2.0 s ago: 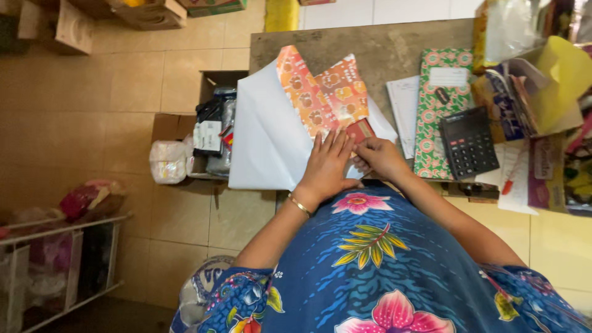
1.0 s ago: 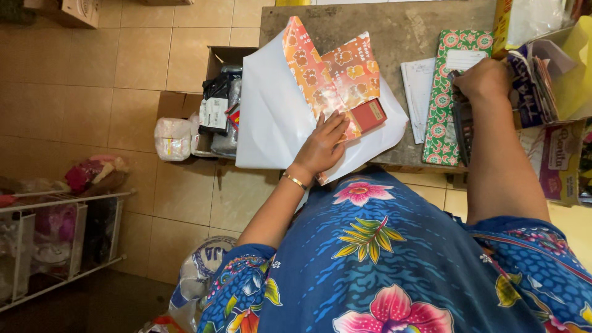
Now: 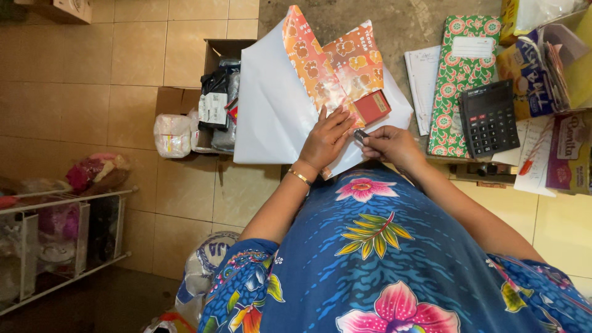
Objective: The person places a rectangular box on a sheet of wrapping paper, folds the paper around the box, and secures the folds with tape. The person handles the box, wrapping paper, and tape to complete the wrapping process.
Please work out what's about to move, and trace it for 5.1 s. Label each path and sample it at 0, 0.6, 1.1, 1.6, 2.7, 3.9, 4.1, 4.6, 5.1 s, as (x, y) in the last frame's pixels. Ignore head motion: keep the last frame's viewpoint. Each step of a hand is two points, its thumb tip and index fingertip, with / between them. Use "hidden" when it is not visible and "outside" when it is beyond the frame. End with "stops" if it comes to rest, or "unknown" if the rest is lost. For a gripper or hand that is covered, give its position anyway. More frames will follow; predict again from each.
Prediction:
left hand: (349, 132)/(355, 119) (351, 137)/(359, 122) (351, 134)/(358, 119) (351, 136)/(358, 123) (348, 139)/(356, 127) (349, 142)/(360, 129) stops

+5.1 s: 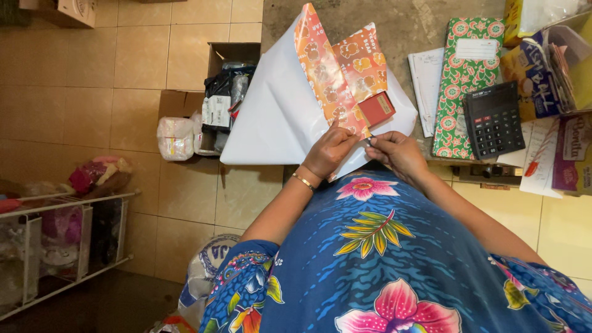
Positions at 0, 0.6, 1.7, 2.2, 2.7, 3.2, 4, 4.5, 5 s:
left hand: (351, 146)/(359, 135) (350, 147)/(356, 139) (349, 150)/(357, 141) (350, 127)/(343, 96) (356, 133)/(343, 97) (355, 133)/(342, 98) (359, 131)/(335, 97) (359, 144)/(342, 108) (360, 143)/(344, 108)

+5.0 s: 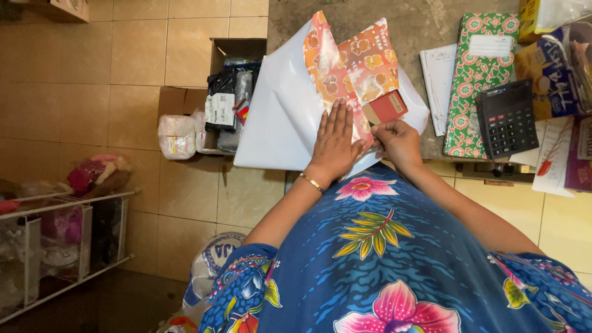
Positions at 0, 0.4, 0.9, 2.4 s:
left hand: (365, 142)/(348, 106) (361, 124)/(343, 95) (366, 133)/(338, 89) (369, 146)/(345, 104)

